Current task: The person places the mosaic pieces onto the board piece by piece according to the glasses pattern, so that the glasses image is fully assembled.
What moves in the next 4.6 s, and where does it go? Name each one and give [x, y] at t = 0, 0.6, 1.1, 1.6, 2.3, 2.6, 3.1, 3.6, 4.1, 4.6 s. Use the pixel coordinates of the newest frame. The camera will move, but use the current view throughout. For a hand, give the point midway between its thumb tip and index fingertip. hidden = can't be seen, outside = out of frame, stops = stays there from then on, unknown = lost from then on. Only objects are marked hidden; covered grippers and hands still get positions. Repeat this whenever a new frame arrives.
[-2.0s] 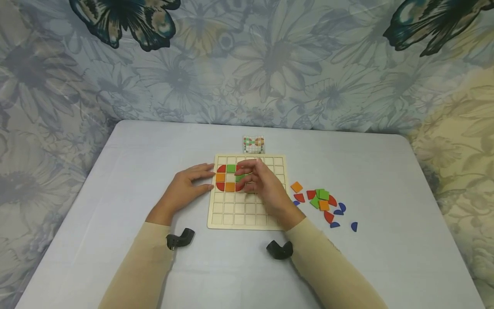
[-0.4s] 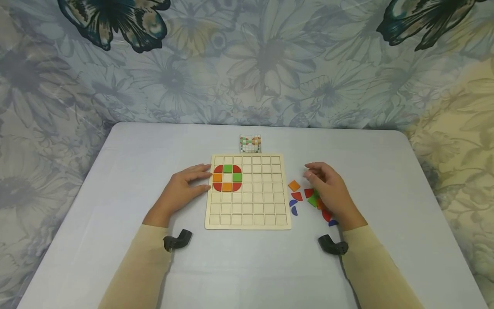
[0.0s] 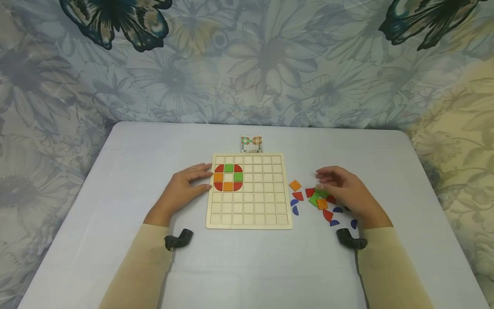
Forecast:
green square tile: [322, 193] [331, 182] [334, 175] [309, 181] [283, 182] [269, 178] [251, 177] stops
right hand: [324, 178] [334, 182] [338, 174] [317, 178] [291, 179] [278, 175] [259, 174] [256, 174] [255, 174] [257, 162]

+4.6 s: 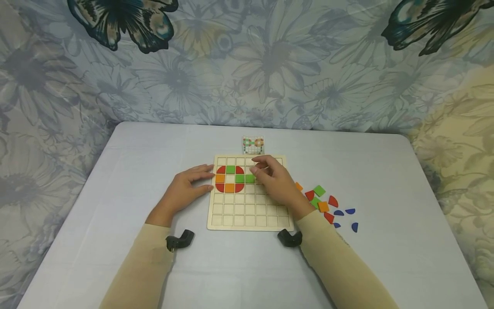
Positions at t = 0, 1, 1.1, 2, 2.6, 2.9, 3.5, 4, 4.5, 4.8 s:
orange square tile: [299, 186] [299, 186] [299, 186] [299, 186] [297, 187] [297, 185] [301, 184] [303, 180] [301, 174] [290, 165]
right hand: [258, 164] [319, 150] [321, 150] [310, 173] [304, 185] [305, 186] [307, 186] [307, 181] [309, 170] [299, 163]

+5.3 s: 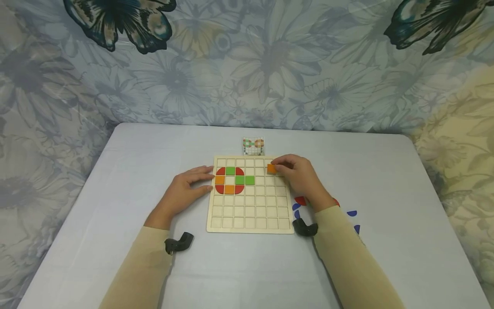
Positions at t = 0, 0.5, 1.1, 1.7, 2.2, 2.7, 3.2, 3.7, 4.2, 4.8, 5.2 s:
orange square tile: [324, 209] [324, 209] [324, 209] [324, 209] [324, 209] [324, 209] [324, 208] [330, 204] [331, 198] [324, 194] [315, 191]
right hand: [281, 165] [279, 168] [278, 164] [302, 148] [342, 155] [351, 179] [326, 204] [329, 203] [334, 198] [332, 192] [323, 189]

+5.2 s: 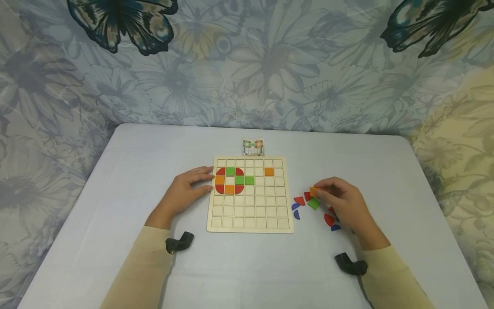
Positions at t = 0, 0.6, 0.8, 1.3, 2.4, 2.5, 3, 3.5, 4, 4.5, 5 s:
orange square tile: [313, 191] [293, 182] [288, 180] [280, 180] stops
right hand: [321, 189] [302, 180] [297, 179] [289, 178] [290, 174] [292, 172] [308, 163] [339, 162] [336, 173] [325, 188] [325, 190]

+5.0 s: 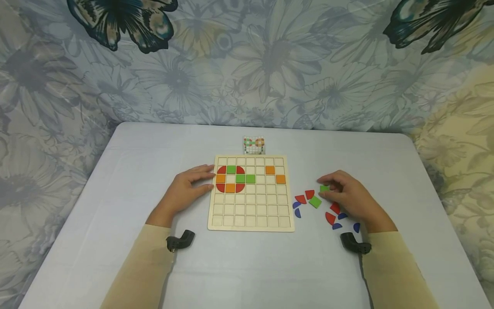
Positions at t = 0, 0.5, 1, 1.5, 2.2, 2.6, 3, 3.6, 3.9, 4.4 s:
green square tile: [324, 188] [326, 188] [325, 184] [319, 180] [295, 179] [279, 178] [266, 176] [261, 180] stops
right hand: [326, 188] [330, 189] [331, 185] [324, 178] [303, 177] [287, 174] [273, 173] [270, 176] [270, 175] [268, 168]

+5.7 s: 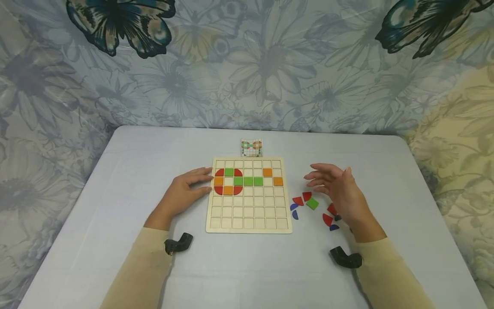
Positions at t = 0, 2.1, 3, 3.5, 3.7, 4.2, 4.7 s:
green square tile: [313, 203] [314, 201] [313, 199] [314, 196] [314, 195] [305, 198] [286, 194]
right hand: [331, 166] [322, 203] [324, 203] [326, 199] [324, 194] [313, 196] [294, 193]

